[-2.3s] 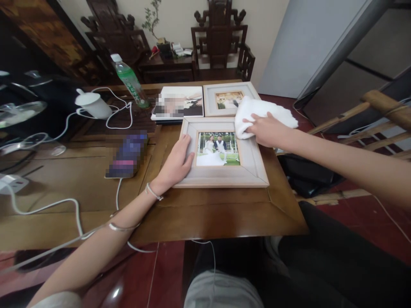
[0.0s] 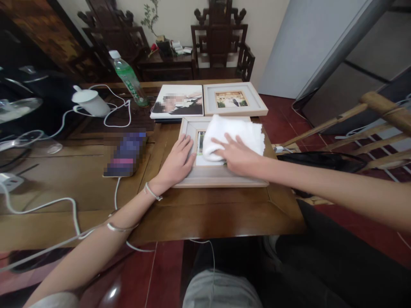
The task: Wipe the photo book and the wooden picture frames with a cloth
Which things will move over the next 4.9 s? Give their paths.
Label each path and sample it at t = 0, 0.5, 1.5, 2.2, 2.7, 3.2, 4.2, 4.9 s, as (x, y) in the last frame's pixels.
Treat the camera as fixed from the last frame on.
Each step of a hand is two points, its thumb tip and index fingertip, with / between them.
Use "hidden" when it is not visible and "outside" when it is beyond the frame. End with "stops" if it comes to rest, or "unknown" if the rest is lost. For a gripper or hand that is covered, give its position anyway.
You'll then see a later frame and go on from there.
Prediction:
white cleaning cloth: (233, 138) (226, 150) (196, 118) (252, 117) (227, 164) (249, 160) (226, 167) (222, 145)
left hand: (195, 154)/(197, 141) (194, 148)/(196, 138) (197, 150)/(200, 145) (195, 150)/(196, 142) (193, 146)/(196, 141) (197, 151)/(197, 143) (192, 146)/(196, 139) (189, 152)/(196, 141)
right hand: (233, 159)/(210, 154) (223, 173)/(202, 173) (192, 133)/(177, 134) (249, 133)/(239, 136) (218, 191)/(204, 200) (222, 162)/(224, 163) (220, 194)/(203, 194) (224, 166)/(201, 170)

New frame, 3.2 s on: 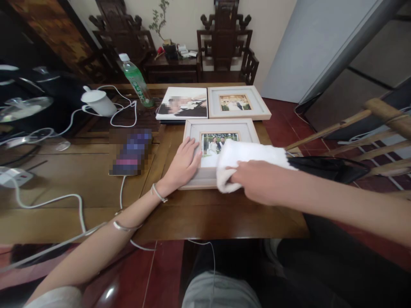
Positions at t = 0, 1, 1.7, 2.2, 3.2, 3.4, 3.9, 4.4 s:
white cleaning cloth: (252, 163) (229, 169) (225, 147) (247, 132) (237, 146) (241, 113) (242, 162) (233, 134)
right hand: (225, 164)/(227, 165) (223, 195)/(206, 195) (228, 168)/(204, 171) (250, 151)/(228, 150) (241, 168)/(213, 162) (243, 135)/(221, 127) (242, 185)/(221, 187) (234, 154)/(211, 145)

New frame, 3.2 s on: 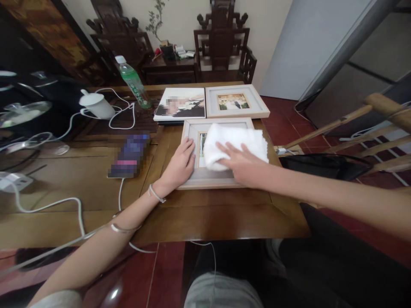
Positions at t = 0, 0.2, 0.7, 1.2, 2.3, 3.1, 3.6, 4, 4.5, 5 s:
white cleaning cloth: (235, 145) (238, 111) (241, 162) (231, 133) (215, 147) (211, 118) (262, 118) (281, 164) (218, 164) (252, 108)
left hand: (194, 154)/(198, 143) (194, 154)/(198, 143) (194, 154)/(198, 143) (195, 154)/(198, 143) (189, 145)/(191, 132) (195, 154)/(201, 148) (189, 156)/(199, 147) (188, 157)/(198, 146) (192, 149)/(197, 143) (197, 156)/(201, 147)
right hand: (240, 167)/(212, 162) (241, 134)/(219, 126) (240, 185)/(220, 187) (232, 153)/(210, 145) (208, 171)/(197, 170) (207, 136)/(194, 135) (253, 137)/(244, 138) (265, 187)/(256, 187) (209, 187)/(199, 193) (248, 133)/(230, 128)

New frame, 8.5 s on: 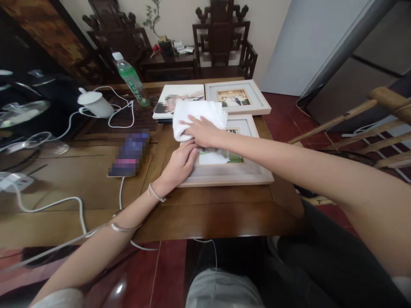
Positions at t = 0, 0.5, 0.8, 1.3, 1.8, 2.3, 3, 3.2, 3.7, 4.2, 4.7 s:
white cleaning cloth: (198, 118) (221, 132) (218, 166) (215, 167) (251, 164) (248, 162) (249, 114) (233, 125) (226, 152) (216, 122) (250, 136)
left hand: (198, 149)/(204, 148) (191, 145)/(194, 132) unknown
right hand: (196, 137)/(182, 135) (217, 153)/(203, 153) (218, 190)/(203, 194) (203, 193)/(198, 197) (240, 187)/(234, 196) (240, 187)/(232, 193) (243, 133)/(228, 127) (233, 147)/(214, 145) (227, 172)/(205, 174) (217, 143)/(199, 143) (250, 154)/(232, 161)

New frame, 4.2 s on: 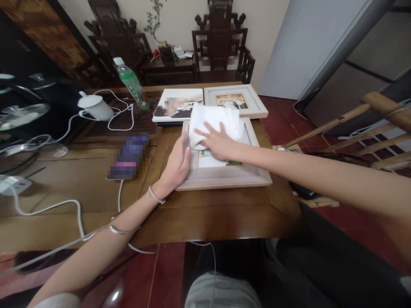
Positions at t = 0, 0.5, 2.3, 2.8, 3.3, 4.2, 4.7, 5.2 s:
white cleaning cloth: (215, 125) (248, 139) (271, 135) (253, 173) (272, 167) stops
wooden frame with green garden wedding photo: (220, 152) (220, 152) (221, 153) (235, 118) (252, 76) (278, 65) (279, 53) (251, 95)
wooden frame with golden wedding photo: (232, 101) (232, 101) (232, 101) hidden hidden (230, 96) (212, 106) (202, 161)
left hand: (190, 149)/(190, 133) (195, 155)/(199, 147) (188, 146)/(189, 150) unknown
right hand: (216, 145)/(198, 146) (248, 156)/(231, 163) (287, 151)/(268, 146) (269, 167)/(260, 176) (301, 92)/(299, 77) (326, 83)/(331, 67) (332, 73)/(335, 56) (284, 99)/(284, 90)

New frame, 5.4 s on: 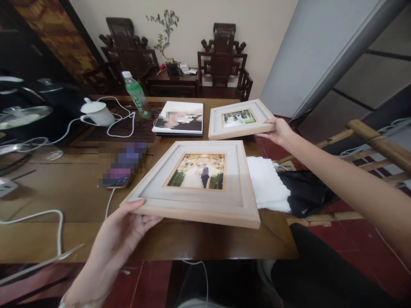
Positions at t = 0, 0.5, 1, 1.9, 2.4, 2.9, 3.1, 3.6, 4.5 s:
white cleaning cloth: (266, 183) (266, 183) (266, 183) (258, 178) (281, 148) (286, 149) (288, 150) (298, 133) (246, 142)
wooden frame with green garden wedding photo: (239, 118) (230, 119) stops
wooden frame with golden wedding photo: (197, 173) (198, 174) (199, 174) (186, 169) (191, 169) (208, 168) (213, 167) (219, 166) (218, 167)
left hand: (149, 201)/(144, 195) (151, 205)/(151, 191) (151, 204)/(148, 197) (136, 206)/(136, 190) (145, 202)/(139, 195) (170, 196)/(167, 190) (182, 196)/(181, 188) (191, 194)/(182, 194) (188, 165)/(192, 155)
right hand: (265, 124)/(267, 117) (253, 127)/(257, 122) (253, 123)/(253, 122) (243, 206)/(225, 200) (291, 136)/(302, 128) unknown

